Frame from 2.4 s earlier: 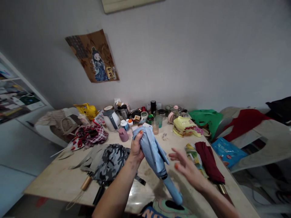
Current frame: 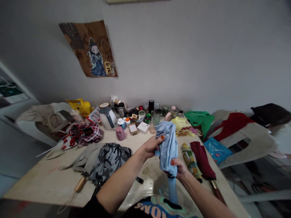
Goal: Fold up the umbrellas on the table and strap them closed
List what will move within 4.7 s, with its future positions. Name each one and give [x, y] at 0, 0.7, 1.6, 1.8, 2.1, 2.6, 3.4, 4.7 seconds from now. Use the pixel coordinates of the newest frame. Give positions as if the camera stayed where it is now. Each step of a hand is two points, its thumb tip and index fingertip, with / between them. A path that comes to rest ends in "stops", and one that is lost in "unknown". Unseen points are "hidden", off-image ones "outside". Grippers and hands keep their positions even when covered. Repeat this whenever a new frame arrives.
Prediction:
light blue folding umbrella: [169, 154] [160, 155] [160, 154] [159, 155] [158, 156] [163, 154] [165, 153] [168, 152]
left hand: [165, 139]/[168, 140] [161, 132]/[163, 131] [162, 143]/[165, 146] [161, 145]/[163, 145] [160, 145]/[160, 145] [166, 145]/[164, 145] [156, 151]/[160, 153] unknown
right hand: [169, 163]/[165, 162] [166, 144]/[154, 153] [160, 159]/[154, 159] [161, 171]/[152, 169] [166, 162]/[168, 153] [148, 174]/[142, 164] [159, 157]/[160, 156] [163, 153]/[163, 153]

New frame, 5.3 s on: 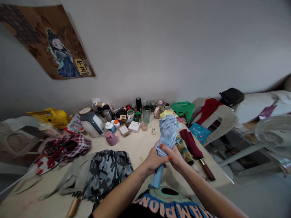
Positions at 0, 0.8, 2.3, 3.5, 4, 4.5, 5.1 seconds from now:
light blue folding umbrella: [165, 142] [154, 140] [158, 137] [158, 142] [164, 146] [176, 146] [188, 147]
left hand: [172, 158]/[167, 145] [156, 153]/[155, 151] [157, 151]/[152, 134] [160, 155]/[156, 139] [170, 164]/[162, 144] [145, 159]/[143, 154] [101, 177]/[96, 173]
right hand: [161, 146]/[161, 145] [172, 146]/[169, 142] [165, 144]/[169, 152] [161, 143]/[159, 144] [161, 150]/[161, 147] unknown

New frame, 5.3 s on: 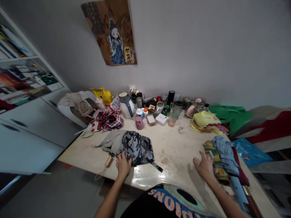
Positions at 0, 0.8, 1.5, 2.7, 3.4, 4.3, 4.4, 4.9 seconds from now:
grey camouflage folding umbrella: [136, 148] [136, 151] [163, 171] [169, 153] stops
left hand: [129, 157]/[124, 152] [129, 166]/[122, 155] [166, 136]/[169, 135] [171, 146]/[169, 130] [173, 149]/[170, 129] [172, 142]/[172, 133] [172, 143]/[171, 131] [173, 145]/[173, 134]
right hand: [195, 158]/[200, 152] [185, 166]/[183, 162] [188, 154]/[185, 149] [176, 147]/[184, 132] [173, 147]/[174, 135] [190, 138]/[190, 130] [194, 138]/[197, 130] [180, 150]/[178, 133]

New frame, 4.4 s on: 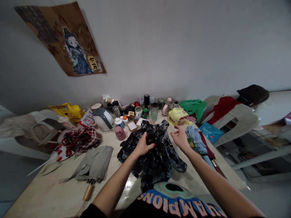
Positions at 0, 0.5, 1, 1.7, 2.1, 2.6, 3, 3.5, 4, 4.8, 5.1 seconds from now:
left hand: [154, 145]/[151, 133] [155, 147]/[154, 135] [154, 150]/[151, 131] [145, 135]/[149, 128] [152, 133]/[154, 129] [152, 142]/[152, 127] [152, 140]/[151, 129] [140, 136]/[144, 129] [136, 149]/[136, 131] [151, 143]/[152, 138] [152, 142]/[156, 135]
right hand: [171, 134]/[171, 126] [161, 149]/[157, 133] [155, 152]/[152, 134] [153, 142]/[154, 137] [152, 142]/[154, 137] [153, 142]/[153, 135] [153, 143]/[152, 133] [154, 140]/[155, 135] stops

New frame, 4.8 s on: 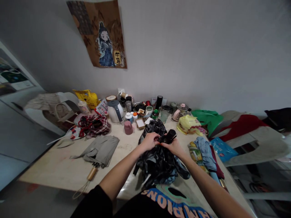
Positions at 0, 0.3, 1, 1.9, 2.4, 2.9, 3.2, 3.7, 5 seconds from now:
left hand: [159, 144]/[161, 139] [160, 143]/[165, 137] [164, 151]/[167, 136] [165, 141]/[165, 138] [168, 143]/[168, 138] [157, 159]/[165, 133] [159, 149]/[164, 134] [160, 151]/[166, 136] [160, 146]/[162, 139]
right hand: [162, 143]/[163, 136] [162, 141]/[164, 137] [162, 141]/[164, 137] [164, 167]/[163, 151] [163, 146]/[170, 131] [163, 145]/[163, 132] [163, 145]/[162, 134] [163, 145]/[162, 134] [162, 145]/[163, 143]

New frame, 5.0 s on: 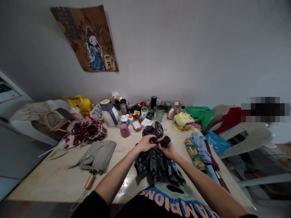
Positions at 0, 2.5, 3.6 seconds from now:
grey camouflage folding umbrella: [156, 158] [152, 131] [149, 123]
left hand: [156, 146]/[158, 138] [148, 143]/[146, 139] [148, 137]/[146, 132]
right hand: [158, 144]/[158, 142] [189, 135]/[189, 136] [174, 135]/[172, 134]

